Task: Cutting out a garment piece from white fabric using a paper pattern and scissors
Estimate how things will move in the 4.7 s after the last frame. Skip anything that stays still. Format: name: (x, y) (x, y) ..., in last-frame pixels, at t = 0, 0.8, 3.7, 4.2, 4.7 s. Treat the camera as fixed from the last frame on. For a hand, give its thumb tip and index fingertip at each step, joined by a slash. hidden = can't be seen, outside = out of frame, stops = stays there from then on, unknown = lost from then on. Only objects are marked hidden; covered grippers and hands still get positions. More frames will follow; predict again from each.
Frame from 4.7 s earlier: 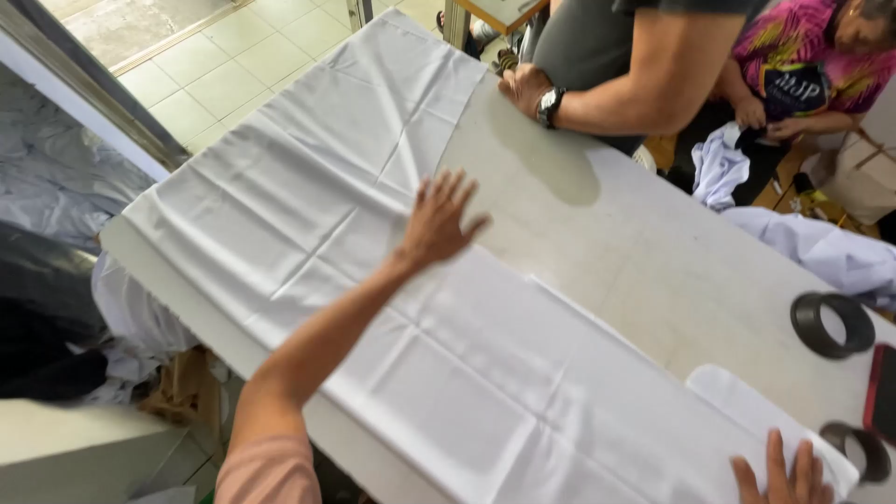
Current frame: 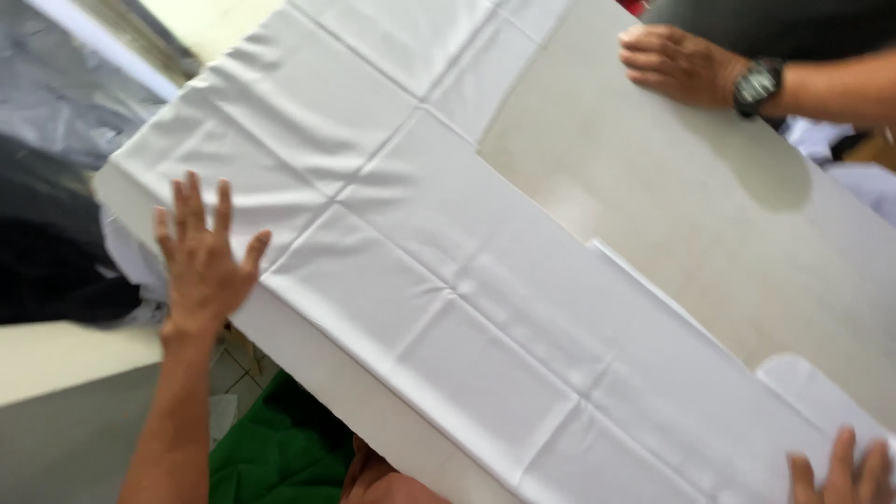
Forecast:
large black ring weight: hidden outside (330, 33) (340, 38) (340, 38)
left hand: (269, 233)/(222, 176) outside unknown
right hand: (794, 469)/(801, 455) (803, 464)/(854, 436) (348, 70)/(347, 37) unknown

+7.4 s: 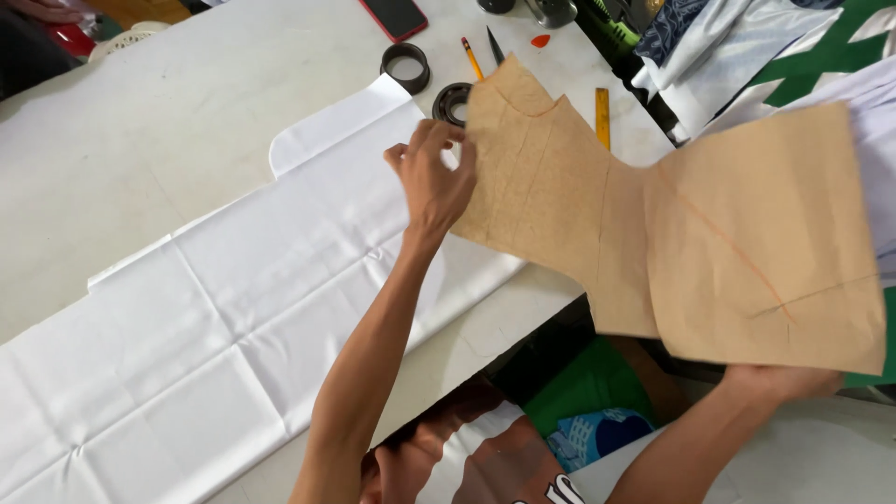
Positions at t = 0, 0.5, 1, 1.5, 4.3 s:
brown paper garment pattern: (658, 231) (349, 250) outside outside hidden
left hand: (462, 147)/(461, 146) (79, 396)/(74, 419) outside (278, 484)/(278, 453) unknown
right hand: (793, 323)/(819, 322) (623, 254)/(635, 248) (185, 232)/(178, 194) outside (501, 300)/(504, 297)

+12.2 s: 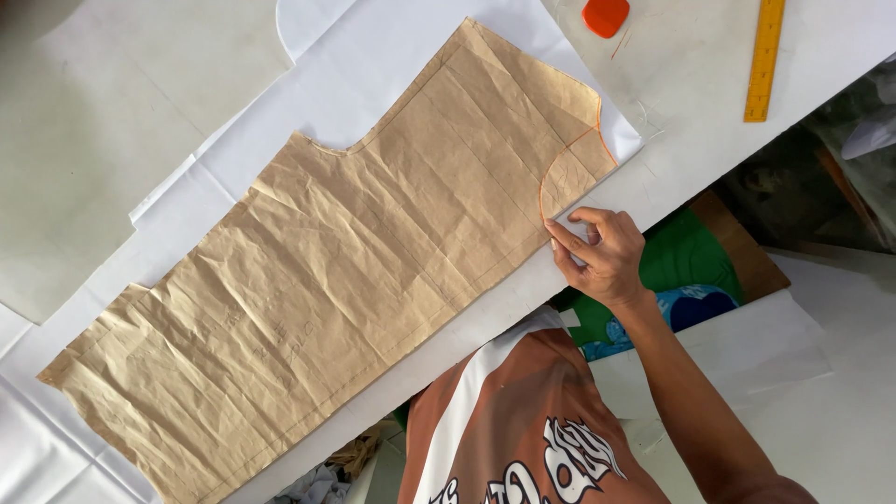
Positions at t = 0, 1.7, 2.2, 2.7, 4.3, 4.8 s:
brown paper garment pattern: (336, 266) (327, 251) (320, 245) (321, 269) stops
right hand: (558, 236)/(544, 223) (596, 158)/(585, 138) (583, 150)/(584, 118) (582, 185)/(571, 175) unknown

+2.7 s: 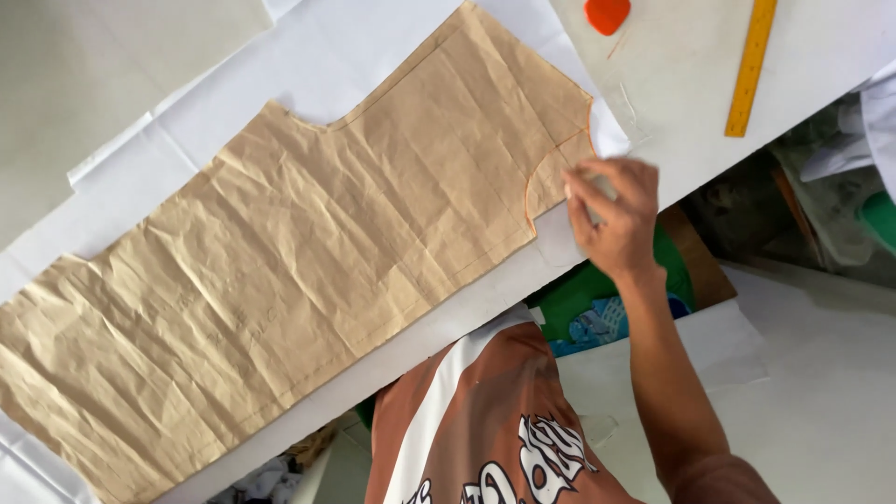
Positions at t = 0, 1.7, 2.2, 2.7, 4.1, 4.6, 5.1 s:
brown paper garment pattern: (287, 252) (292, 249) (292, 249) (280, 277) (254, 296) (235, 326) (266, 286)
left hand: (94, 476)/(88, 475) (126, 495)/outside (133, 494)/(124, 503) (132, 492)/(122, 502) (189, 402)/(130, 439) (183, 406)/(133, 439) (184, 407)/(128, 440)

